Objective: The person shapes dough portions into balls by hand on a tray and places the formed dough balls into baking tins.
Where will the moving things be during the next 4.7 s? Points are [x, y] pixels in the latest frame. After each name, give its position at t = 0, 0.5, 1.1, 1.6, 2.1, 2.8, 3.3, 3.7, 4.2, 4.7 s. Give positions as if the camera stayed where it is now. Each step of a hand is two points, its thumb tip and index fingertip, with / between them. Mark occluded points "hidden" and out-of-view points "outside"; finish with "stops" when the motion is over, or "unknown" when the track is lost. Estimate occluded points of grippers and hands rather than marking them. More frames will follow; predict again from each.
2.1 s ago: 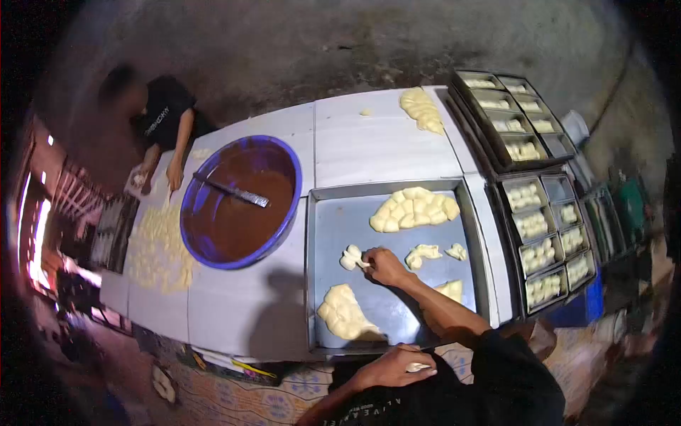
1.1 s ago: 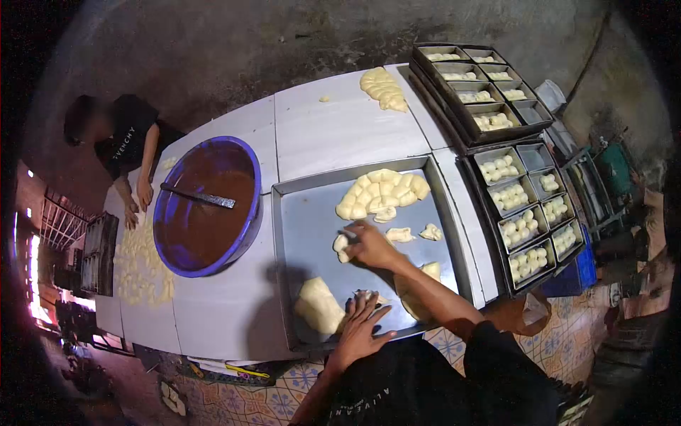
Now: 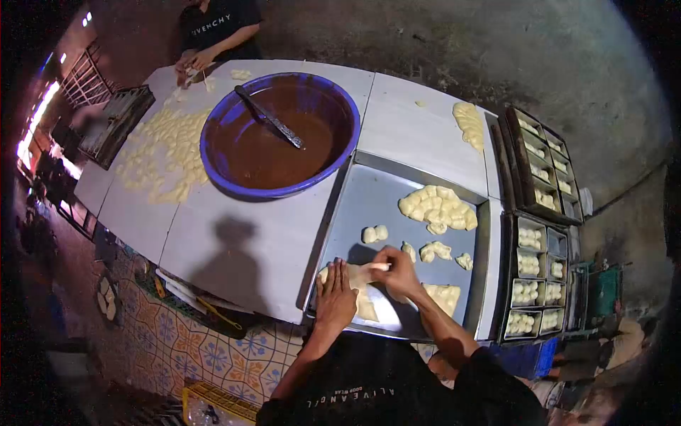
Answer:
lump of dough being portioned: [347, 290] [356, 289] [338, 277] [342, 280] [345, 281] [349, 286] [335, 283] [347, 286] [338, 286] [343, 291]
small dough portion: hidden hidden hidden hidden hidden hidden [346, 271] [433, 191] [386, 204] [386, 204]
small dough portion: [372, 267] [396, 263] stops
small dough portion: hidden hidden [413, 294] [394, 261] [419, 237] stops
left hand: [356, 288]/[341, 261] [346, 285]/[338, 259] [351, 298]/[354, 270] [382, 297]/[369, 264] [364, 282]/[363, 269] [334, 286]/[335, 274] [358, 301]/[349, 282] [358, 293]/[353, 275] [341, 302]/[345, 277] [347, 301]/[346, 278]
right hand: [374, 267]/[379, 261] [416, 262]/[416, 250] [418, 289]/[428, 277] [407, 262]/[401, 250] [429, 234]/[424, 225] [414, 285]/[434, 244] [345, 272]/[343, 264] [434, 202]/[433, 184] [369, 283]/[368, 275] [366, 298]/[361, 282]

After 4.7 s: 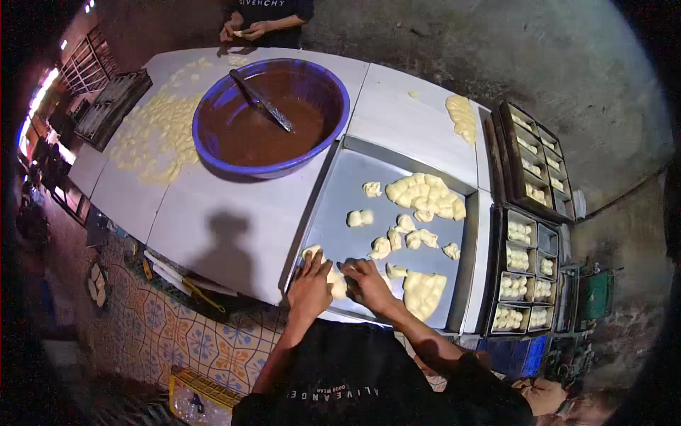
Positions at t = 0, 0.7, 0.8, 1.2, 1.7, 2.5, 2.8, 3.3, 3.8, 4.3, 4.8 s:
lump of dough being portioned: [326, 273] [323, 266] [318, 258] [314, 271] stops
small dough portion: hidden [336, 286] [338, 278] [371, 301] [296, 281] [239, 223] [327, 281] [331, 278] [302, 254] [335, 257] [330, 245]
left hand: [329, 284]/[329, 260] [325, 282]/[333, 271] [328, 279]/[333, 268] [366, 293]/[360, 290] [300, 264]/[306, 272] [237, 211]/[255, 216] [338, 285]/[336, 278] [334, 288]/[340, 263] [308, 244]/[317, 239] [326, 249]/[315, 217] [304, 233]/[326, 226]
right hand: [349, 282]/[344, 264] [390, 310]/[390, 295] [406, 311]/[410, 297] [361, 305]/[369, 278] [356, 274]/[375, 260] [345, 282]/[345, 281] [361, 281]/[362, 270] [368, 277]/[367, 266] [335, 299]/[338, 272] [330, 261]/[335, 236] [313, 246]/[313, 221]

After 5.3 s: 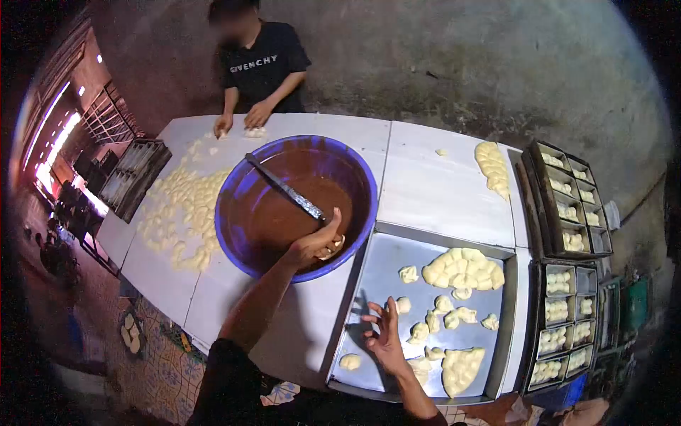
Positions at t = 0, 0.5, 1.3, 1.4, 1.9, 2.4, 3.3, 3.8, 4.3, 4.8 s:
small dough portion: [331, 247] [370, 315] [378, 366] [377, 364] [391, 324] stops
small dough portion: [421, 372] [421, 372] [421, 372] [421, 372] [413, 360] [402, 346] [324, 232] [362, 299] [385, 344] [383, 364]
left hand: [338, 213]/[336, 245] [364, 302]/[374, 300] [382, 356]/[377, 352] [379, 357]/[376, 343] [375, 326]/[373, 313] [393, 357]/[394, 337] [320, 210]/[330, 221] [342, 257]/[368, 284] [381, 356]/[382, 343] [387, 365]/[389, 343]
right hand: [363, 337]/[392, 296] [384, 321]/[382, 315] [386, 361]/[386, 355] [392, 355]/[395, 344] [402, 339]/[410, 321] [411, 363]/[417, 346] [400, 359]/[405, 308] [394, 323]/[388, 306] [393, 355]/[397, 343] [391, 359]/[396, 337]

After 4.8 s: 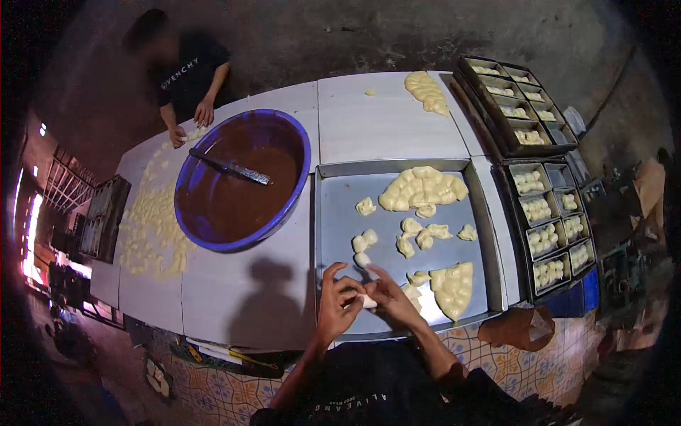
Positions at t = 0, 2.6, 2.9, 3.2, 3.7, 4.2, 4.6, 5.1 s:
pair of shaped dough balls: [364, 241] hidden [571, 196] hidden hidden hidden hidden hidden
small dough portion: [418, 277] [418, 277] [418, 277] [418, 277] [412, 276] [311, 308] [312, 235] [284, 193]

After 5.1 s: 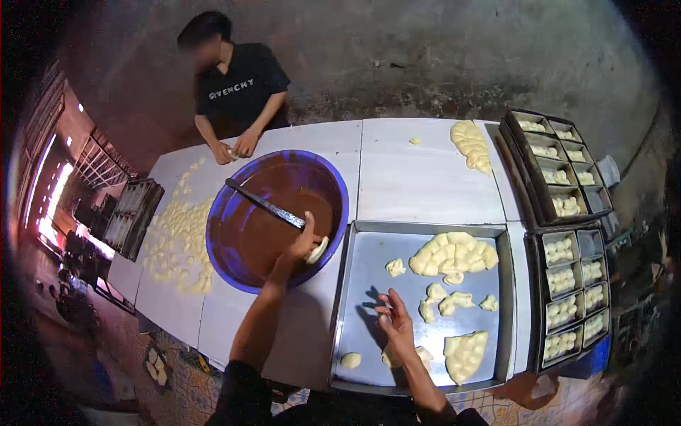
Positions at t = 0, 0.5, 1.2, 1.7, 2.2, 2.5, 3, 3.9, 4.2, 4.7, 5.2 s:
small dough portion: [317, 250] [356, 321] [369, 351] [381, 368] [366, 335] [381, 314] stops
small dough portion: [395, 267] [395, 267] [395, 267] [395, 267] [395, 267] [395, 267] [369, 335] [310, 243] [323, 243] [368, 329] [378, 358]
left hand: [310, 208]/[323, 244] [343, 317]/[349, 308] [360, 340]/[366, 349] [378, 361]/[373, 350] [338, 355]/[338, 339] [343, 346]/[346, 343] [360, 347]/[359, 332] [313, 208]/[312, 216] [318, 209]/[327, 236] [368, 340]/[368, 320] [379, 351]/[375, 352]
right hand: [378, 314]/[391, 287] [370, 326]/[368, 319] [385, 363]/[388, 345] [386, 365]/[385, 360] [368, 341]/[364, 327] [399, 289]/[398, 278] [362, 346]/[363, 329] [394, 339]/[394, 304] [392, 324]/[392, 300] [376, 347]/[372, 333] [381, 351]/[380, 341]

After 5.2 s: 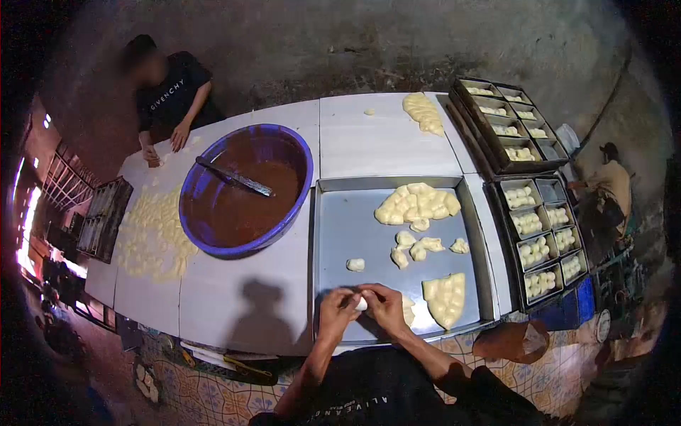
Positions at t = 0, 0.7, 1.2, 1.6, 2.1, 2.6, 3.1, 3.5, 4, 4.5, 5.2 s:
small dough portion: [360, 304] [355, 254] stops
small dough portion: [399, 257] [399, 257] [388, 272] [361, 297] [363, 290] [274, 222] [340, 269] [351, 295] [362, 314] [374, 264] [374, 264]
small dough portion: [404, 239] [404, 239] [404, 239] [404, 239] [404, 239] [404, 239] [404, 239] [404, 239] [404, 239] [405, 238] [353, 285]
left hand: [359, 292]/[355, 296] [309, 292]/[310, 289] [338, 293]/[339, 289] [358, 297]/[355, 286] [292, 290]/[356, 280] [280, 183]/[278, 212] [293, 246]/[335, 254] [347, 298]/[347, 286] [358, 308]/[337, 276] [325, 296]/[321, 288] [349, 287]/[348, 282]
right hand: [361, 294]/[358, 285] [367, 248]/[360, 236] [383, 274]/[382, 265] [360, 293]/[356, 281] [354, 304]/[351, 260] [347, 281]/[357, 245] [353, 272]/[346, 267] [356, 290]/[356, 279] [360, 306]/[355, 286] [394, 254]/[388, 244] [351, 283]/[348, 276]

